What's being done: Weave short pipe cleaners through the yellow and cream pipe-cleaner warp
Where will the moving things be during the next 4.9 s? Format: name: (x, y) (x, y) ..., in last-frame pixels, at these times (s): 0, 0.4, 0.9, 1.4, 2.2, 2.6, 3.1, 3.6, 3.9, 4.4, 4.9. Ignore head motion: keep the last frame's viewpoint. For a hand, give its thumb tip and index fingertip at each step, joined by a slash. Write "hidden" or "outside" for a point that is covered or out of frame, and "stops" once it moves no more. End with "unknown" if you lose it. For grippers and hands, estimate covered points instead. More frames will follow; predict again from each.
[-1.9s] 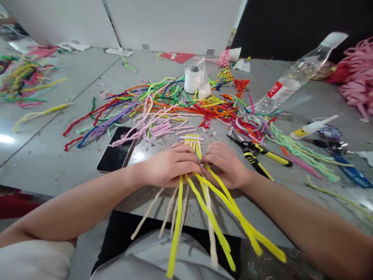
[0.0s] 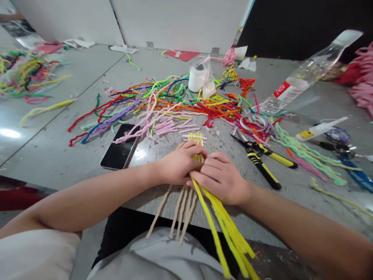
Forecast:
yellow and cream pipe-cleaner weaving: (195, 184) (195, 181) (191, 165) (190, 165) (192, 164) (192, 165) (194, 166) (195, 162) (194, 158) stops
left hand: (198, 179)/(198, 173) (200, 181)/(208, 173) (186, 155)/(193, 138) (172, 128)/(170, 123) (170, 136)/(168, 133) (181, 147)/(180, 145) (184, 158)/(184, 157) (182, 146)/(184, 139) (166, 134)/(164, 130) (161, 127)/(160, 129) (160, 121)/(161, 122)
right hand: (189, 180)/(190, 178) (186, 177)/(185, 154) (186, 159)/(190, 140) (187, 158)/(188, 142) (191, 158)/(188, 145) (189, 155)/(193, 136) (184, 159)/(190, 138) (190, 157)/(192, 146) (192, 155)/(192, 147) (192, 156)/(192, 147) (193, 154)/(195, 144)

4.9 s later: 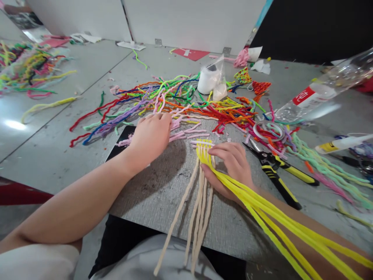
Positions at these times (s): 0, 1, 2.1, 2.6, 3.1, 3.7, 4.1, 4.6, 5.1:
yellow and cream pipe-cleaner weaving: (205, 168) (205, 179) stops
short pale pink pipe cleaner: hidden (196, 173) hidden (205, 168) (204, 165) (203, 157) (204, 154) hidden hidden
left hand: (168, 126)/(169, 125) (186, 168)/(189, 169) (191, 164)/(190, 165) (192, 165)/(191, 167) (191, 166)/(189, 167) (192, 156)/(190, 158) (192, 154)/(191, 156) (192, 159)/(190, 157) (194, 161)/(191, 158)
right hand: (204, 164)/(207, 155) (193, 174)/(205, 151) (208, 175)/(219, 172) (209, 174)/(212, 174) (211, 168)/(212, 172) (213, 160)/(214, 162) (212, 158)/(213, 160) (206, 173)/(206, 162) (195, 167)/(200, 148)

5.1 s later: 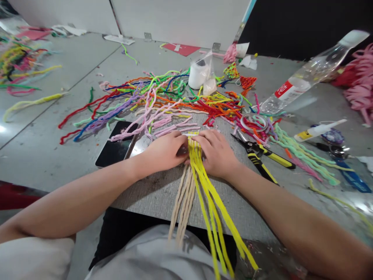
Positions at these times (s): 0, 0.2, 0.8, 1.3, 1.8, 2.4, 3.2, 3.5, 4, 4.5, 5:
yellow and cream pipe-cleaner weaving: (195, 168) (197, 162) (196, 165) (196, 153) (196, 158) (192, 168) stops
left hand: (186, 153)/(183, 150) (187, 155)/(180, 154) (196, 172)/(190, 172) (199, 150)/(192, 141) (200, 152)/(196, 142) (184, 149)/(183, 150) (180, 144)/(183, 147) (183, 145)/(183, 148) (183, 141)/(183, 146) stops
right hand: (187, 158)/(191, 140) (189, 150)/(193, 134) (195, 163)/(193, 143) (182, 150)/(197, 136) (199, 151)/(200, 148) (202, 151)/(200, 153) (200, 151)/(202, 155) (201, 150)/(200, 153) (201, 145)/(203, 150) stops

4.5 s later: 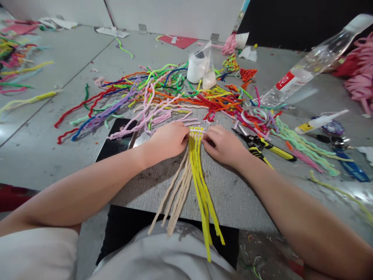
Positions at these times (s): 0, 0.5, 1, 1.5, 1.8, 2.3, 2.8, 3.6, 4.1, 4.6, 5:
left hand: (184, 137)/(185, 140) (184, 137)/(184, 139) (185, 136)/(184, 138) (187, 143)/(180, 143) (186, 144)/(179, 145) (187, 143)/(181, 145) (186, 145)/(184, 144) (182, 155)/(185, 154) (184, 140)/(183, 142) (184, 138)/(183, 141) (185, 136)/(184, 138)
right hand: (203, 141)/(205, 145) (203, 139)/(205, 143) (204, 138)/(206, 143) (202, 148)/(207, 147) (200, 151)/(206, 149) (200, 149)/(206, 148) (202, 149)/(208, 149) (203, 152)/(199, 150) (206, 142)/(203, 142) (204, 139)/(205, 143) (205, 139)/(205, 143)

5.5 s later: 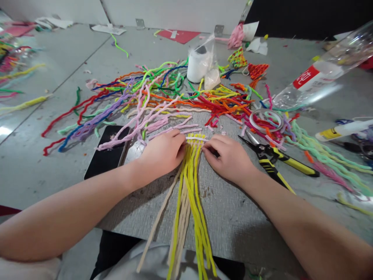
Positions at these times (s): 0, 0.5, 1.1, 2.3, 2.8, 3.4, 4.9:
yellow and cream pipe-cleaner weaving: (191, 171) (192, 171) (194, 172) (194, 174) (194, 173) (195, 173) (198, 174)
left hand: (183, 145)/(182, 148) (183, 145)/(183, 146) (183, 149)/(183, 149) (195, 161)/(188, 141) (180, 144)/(182, 143) (183, 142)/(182, 143) (213, 217)/(206, 167)
right hand: (204, 148)/(205, 153) (205, 147)/(207, 152) (206, 150)/(206, 154) (202, 151)/(197, 141) (208, 145)/(205, 146) (205, 144)/(206, 149) (196, 143)/(198, 150)

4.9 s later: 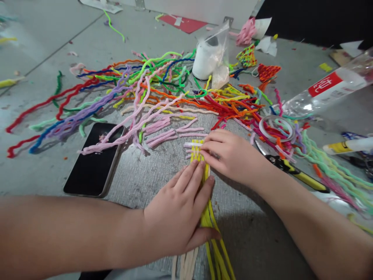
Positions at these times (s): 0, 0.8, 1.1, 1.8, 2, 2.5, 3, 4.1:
right hand: (201, 151)/(203, 158) (195, 150)/(199, 157) (195, 149)/(198, 157) (209, 148)/(208, 151) (211, 151)/(211, 155) (210, 150)/(211, 154) (208, 149)/(210, 154) (201, 146)/(202, 152)

